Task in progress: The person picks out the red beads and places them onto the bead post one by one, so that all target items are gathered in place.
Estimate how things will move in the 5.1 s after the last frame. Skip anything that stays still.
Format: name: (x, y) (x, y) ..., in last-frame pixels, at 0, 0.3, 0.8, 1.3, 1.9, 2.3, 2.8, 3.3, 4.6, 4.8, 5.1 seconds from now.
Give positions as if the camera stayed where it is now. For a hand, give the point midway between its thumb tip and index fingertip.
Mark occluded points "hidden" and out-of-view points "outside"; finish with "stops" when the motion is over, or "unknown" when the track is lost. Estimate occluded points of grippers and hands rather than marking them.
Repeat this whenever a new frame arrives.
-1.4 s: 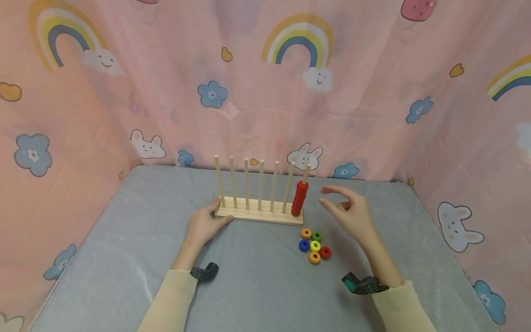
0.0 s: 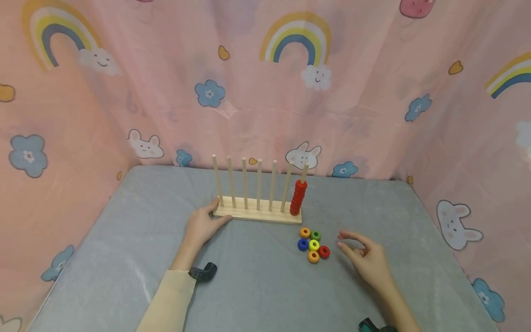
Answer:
red wooden bead: (324, 252) (324, 252) (324, 252) (324, 252) (325, 251) (326, 250) (328, 248) (328, 248) (336, 239) (334, 238) (331, 229)
right hand: (345, 237) (339, 243) (332, 249) (331, 251) (330, 251) (332, 250) (333, 249) (333, 248) (341, 241) (340, 239) (337, 231)

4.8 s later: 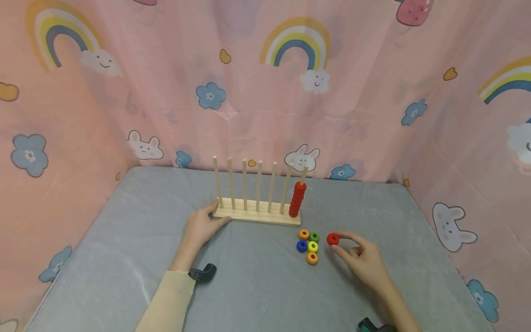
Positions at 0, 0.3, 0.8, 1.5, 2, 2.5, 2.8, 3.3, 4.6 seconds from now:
red wooden bead: (333, 239) (329, 230) (325, 222) (320, 211) (316, 205) (316, 194) (314, 188) (313, 177) (306, 169)
right hand: (338, 240) (336, 232) (331, 223) (327, 213) (323, 207) (322, 195) (321, 190) (320, 179) (312, 169)

